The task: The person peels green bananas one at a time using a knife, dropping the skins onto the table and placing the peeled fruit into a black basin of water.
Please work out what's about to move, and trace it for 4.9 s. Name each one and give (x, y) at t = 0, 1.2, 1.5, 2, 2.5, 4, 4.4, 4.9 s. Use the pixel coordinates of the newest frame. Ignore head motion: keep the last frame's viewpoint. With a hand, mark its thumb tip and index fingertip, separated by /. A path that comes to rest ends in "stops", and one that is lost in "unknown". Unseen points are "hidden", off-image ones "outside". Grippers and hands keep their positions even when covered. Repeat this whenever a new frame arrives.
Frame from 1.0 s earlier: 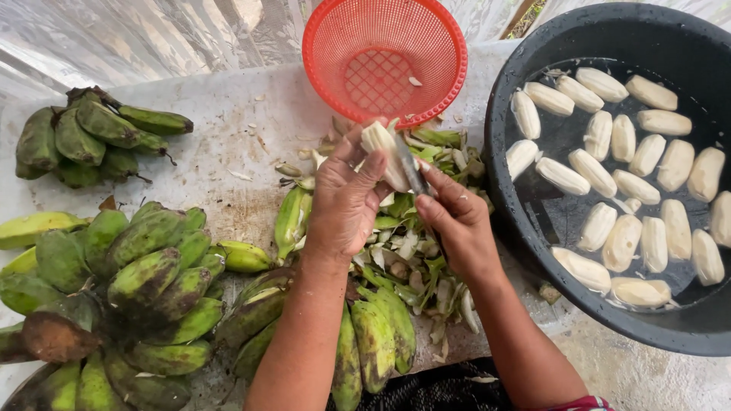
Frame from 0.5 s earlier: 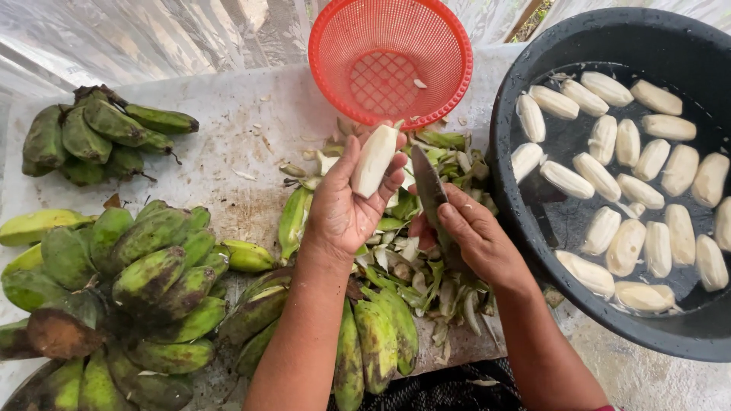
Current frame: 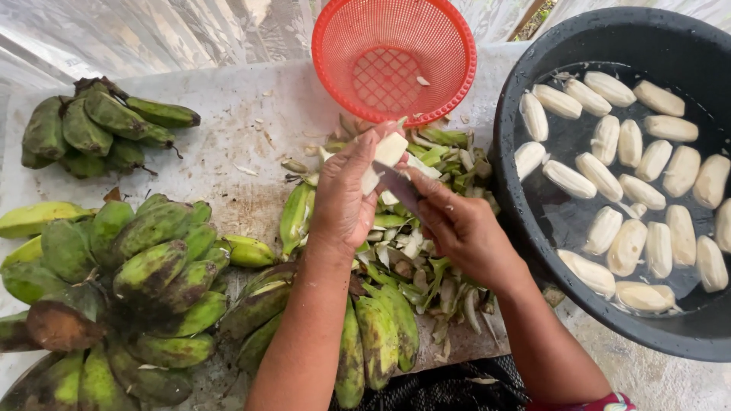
kitchen knife: (409, 196) (411, 195) (430, 188) (394, 216) (415, 202) (391, 222) (433, 176) (412, 205)
left hand: (365, 141)/(387, 128) (375, 152)/(389, 124) (368, 152)/(380, 114) (362, 150)/(366, 113) (353, 134)/(387, 111) (370, 158)/(359, 102) (374, 158)/(373, 108) (368, 159)/(354, 100)
right hand: (419, 211)/(408, 169) (422, 213)/(415, 170) (436, 202)/(430, 164) (408, 227)/(398, 193) (433, 218)/(423, 182) (403, 236)/(390, 195) (441, 186)/(434, 148) (422, 216)/(408, 181)

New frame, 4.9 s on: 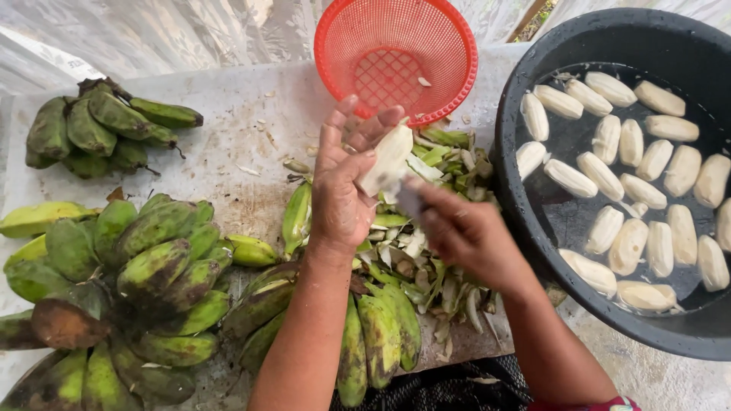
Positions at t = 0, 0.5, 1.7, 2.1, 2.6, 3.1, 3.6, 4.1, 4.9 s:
kitchen knife: (413, 202) (394, 216) (440, 196) (453, 205) (449, 228) (457, 234) (457, 236) (465, 230) (412, 181)
peeled banana: (386, 159) (386, 158) (422, 183) (423, 195) (384, 155) (579, 171) (644, 211) stops
single green banana: (297, 216) (297, 216) (297, 216) (297, 216) (297, 216) (297, 216) (308, 210) (355, 174) (417, 161)
left hand: (370, 156)/(356, 97) (369, 153)/(357, 96) (407, 183)/(405, 163) (412, 201)/(408, 160) (356, 131)/(386, 112) (573, 133)/(573, 79) (309, 227)/(293, 207) (368, 201)/(352, 160) (422, 185)/(411, 156)
right hand: (424, 214)/(410, 178) (415, 225)/(404, 187) (440, 224)/(438, 167) (467, 208)/(437, 180) (457, 212)/(441, 178) (466, 216)/(439, 215) (472, 213)/(437, 193) (474, 209)/(442, 183) (423, 201)/(425, 159)

